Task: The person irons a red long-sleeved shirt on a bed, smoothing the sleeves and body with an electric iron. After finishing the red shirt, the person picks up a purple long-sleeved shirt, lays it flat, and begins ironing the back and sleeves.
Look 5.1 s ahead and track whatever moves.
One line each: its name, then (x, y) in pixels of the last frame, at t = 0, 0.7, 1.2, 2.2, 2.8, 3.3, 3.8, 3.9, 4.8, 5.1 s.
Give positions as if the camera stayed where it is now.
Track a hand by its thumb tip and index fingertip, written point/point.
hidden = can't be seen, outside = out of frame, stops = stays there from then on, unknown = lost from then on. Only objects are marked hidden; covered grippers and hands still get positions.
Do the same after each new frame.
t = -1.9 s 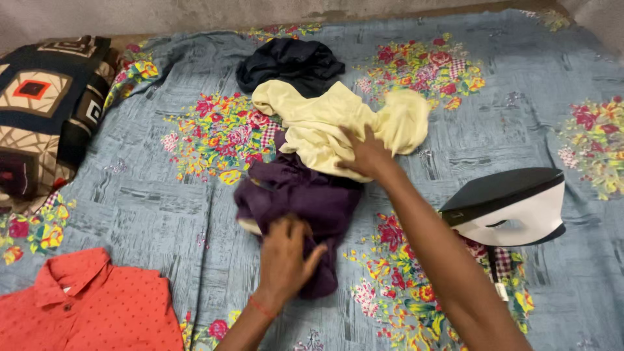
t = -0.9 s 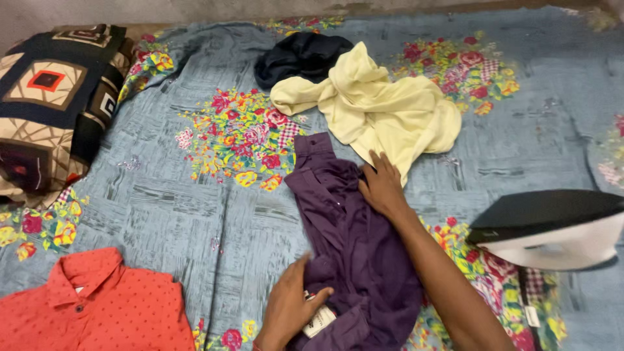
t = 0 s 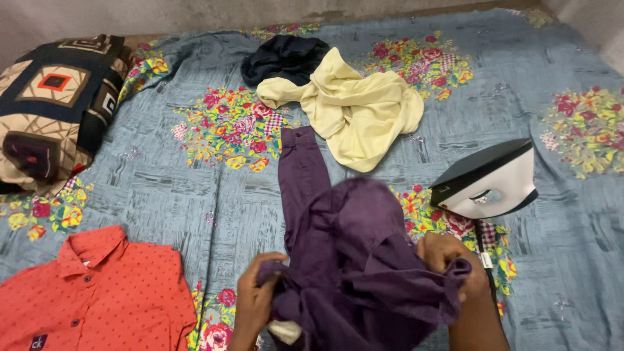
purple long-sleeved shirt: (361, 268) (282, 246) (345, 224) (330, 277) (331, 248) (348, 173) (328, 248) (329, 249) (320, 247) (334, 256)
left hand: (278, 272)/(281, 261) (169, 197)/(163, 198) (265, 151)/(217, 105) (286, 318)/(279, 290) (210, 286)/(204, 270) (322, 210)/(332, 203) (288, 256)/(303, 246) (275, 268)/(291, 256) (231, 242)/(230, 219) (285, 238)/(262, 194)
right hand: (465, 284)/(441, 268) (349, 271)/(356, 267) (396, 213)/(398, 208) (368, 262)/(373, 226) (425, 166)/(406, 166) (278, 177)/(277, 172) (340, 172)/(335, 162) (353, 178)/(357, 164) (376, 196)/(380, 182) (346, 248)/(334, 212)

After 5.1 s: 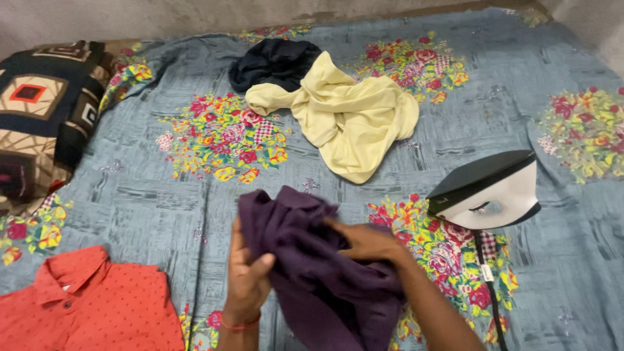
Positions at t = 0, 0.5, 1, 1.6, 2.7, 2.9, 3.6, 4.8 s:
purple long-sleeved shirt: (327, 268) (329, 253) (328, 238) (316, 214) (323, 222) (326, 222) (315, 229) (319, 218)
pale yellow garment: (346, 112) (346, 112) (346, 112) (331, 83) (325, 80) stops
left hand: (273, 256)/(248, 208) (375, 234)/(375, 196) (306, 205)/(299, 193) (327, 221)/(327, 204) (270, 182)/(257, 183) (279, 202)/(266, 202) (229, 242)/(185, 239) (100, 271)/(98, 275)
right hand: (340, 258)/(327, 220) (369, 235)/(359, 225) (378, 191)/(385, 172) (329, 107)/(335, 89) (353, 183)/(360, 157) (356, 188)/(360, 163) (311, 222)/(307, 207) (250, 182)/(259, 168)

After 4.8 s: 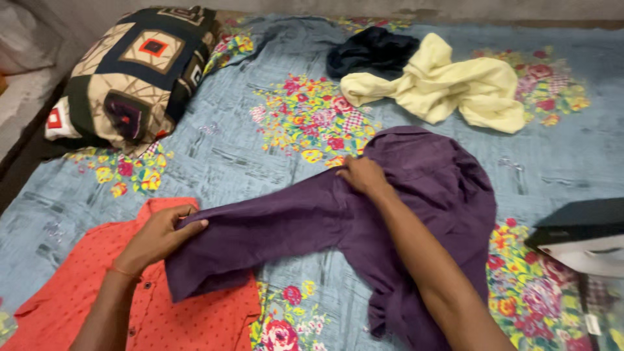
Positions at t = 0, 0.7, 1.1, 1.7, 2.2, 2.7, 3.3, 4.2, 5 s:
purple long-sleeved shirt: (409, 224) (404, 204) (398, 202) (375, 189) (381, 193) (378, 219) (382, 227) (391, 243) (444, 238)
left hand: (205, 226)/(200, 229) (132, 178)/(120, 181) (169, 183)/(155, 171) (161, 178)/(142, 169) (159, 176)/(146, 160) (356, 247)/(347, 262) (341, 283)/(345, 273) (430, 313)/(413, 306) (492, 260)/(504, 239)
right hand: (337, 173)/(348, 160) (349, 136)/(363, 132) (315, 160)/(322, 141) (272, 172)/(281, 150) (259, 171)/(268, 150) (433, 232)/(440, 222) (465, 279)/(433, 265) outside/(467, 324) outside

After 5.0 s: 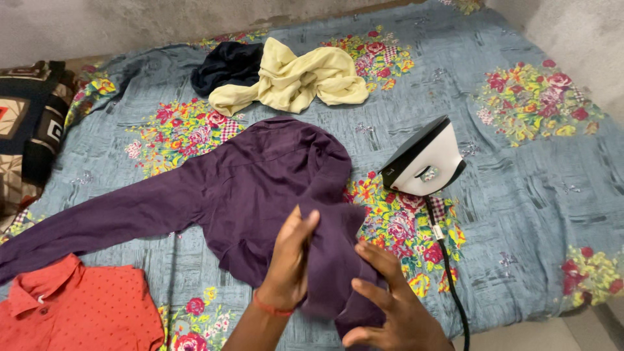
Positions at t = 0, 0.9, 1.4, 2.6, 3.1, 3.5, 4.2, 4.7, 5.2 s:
purple long-sleeved shirt: (278, 210) (288, 205) (287, 193) (322, 181) (301, 188) (304, 185) (299, 203) (304, 240) (310, 239)
left hand: (316, 214)/(328, 195) (336, 83)/(344, 83) (319, 130)/(311, 123) (329, 131)/(326, 121) (253, 123)/(243, 125) (258, 136)/(244, 127) (249, 266)/(239, 267) (243, 327)/(232, 319) (215, 343)/(223, 333)
right hand: (346, 330)/(358, 282) (480, 7)/outside (586, 80)/(589, 75) (555, 121)/(559, 113) (345, 177)/(340, 159) (311, 200)/(310, 181) (330, 283)/(329, 251) (392, 259)/(411, 245) (417, 289)/(422, 270)

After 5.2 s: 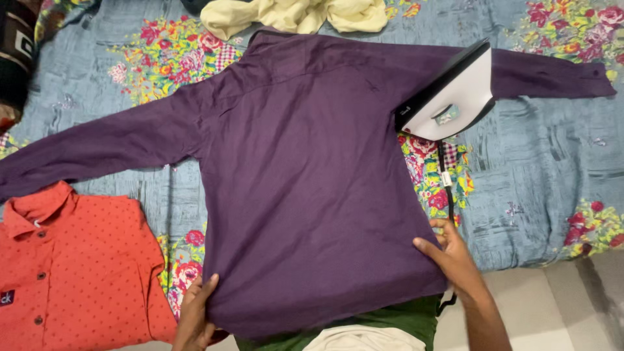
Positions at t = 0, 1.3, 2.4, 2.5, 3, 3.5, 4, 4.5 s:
purple long-sleeved shirt: (312, 185) (310, 188) (308, 148) (307, 148) (300, 161) (311, 183) (293, 168) (293, 168)
black and white electric iron: (449, 96) (449, 96) (449, 96) (449, 96) (449, 96) (449, 96) (449, 96) (465, 97)
left hand: (215, 278)/(223, 269) (297, 178)/(282, 151) (266, 96)/(255, 66) (296, 101)/(281, 74) (230, 122)/(224, 94) (235, 218)/(218, 187) (380, 140)/(365, 122) (388, 157)/(376, 129)
right hand: (417, 240)/(424, 222) (299, 187)/(289, 164) (329, 75)/(338, 50) (301, 104)/(304, 76) (322, 107)/(333, 84) (390, 191)/(405, 168) (425, 196)/(443, 179) (453, 127)/(470, 122)

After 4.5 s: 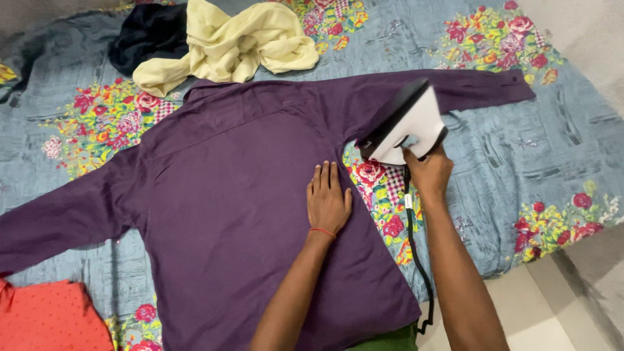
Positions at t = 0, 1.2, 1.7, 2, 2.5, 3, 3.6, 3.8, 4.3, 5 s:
purple long-sleeved shirt: (258, 214) (260, 222) (274, 228) (271, 226) (265, 233) (268, 228) (273, 209) (267, 211) (285, 186) (276, 192)
left hand: (348, 189)/(332, 164) (307, 218)/(302, 196) (286, 293)/(271, 263) (281, 342)/(266, 308) (225, 344)/(193, 318) (219, 237)/(190, 216) (205, 177)/(181, 152) (174, 189)/(157, 164) (13, 234)/outside (157, 177)/(141, 160)
right hand: (403, 150)/(418, 143) (342, 247)/(352, 217) (288, 301)/(283, 267) (319, 338)/(307, 310) (363, 274)/(374, 240) (305, 206)/(316, 177) (244, 168)/(244, 141) (260, 154)/(262, 128) (175, 167)/(177, 138) (154, 170)/(152, 146)

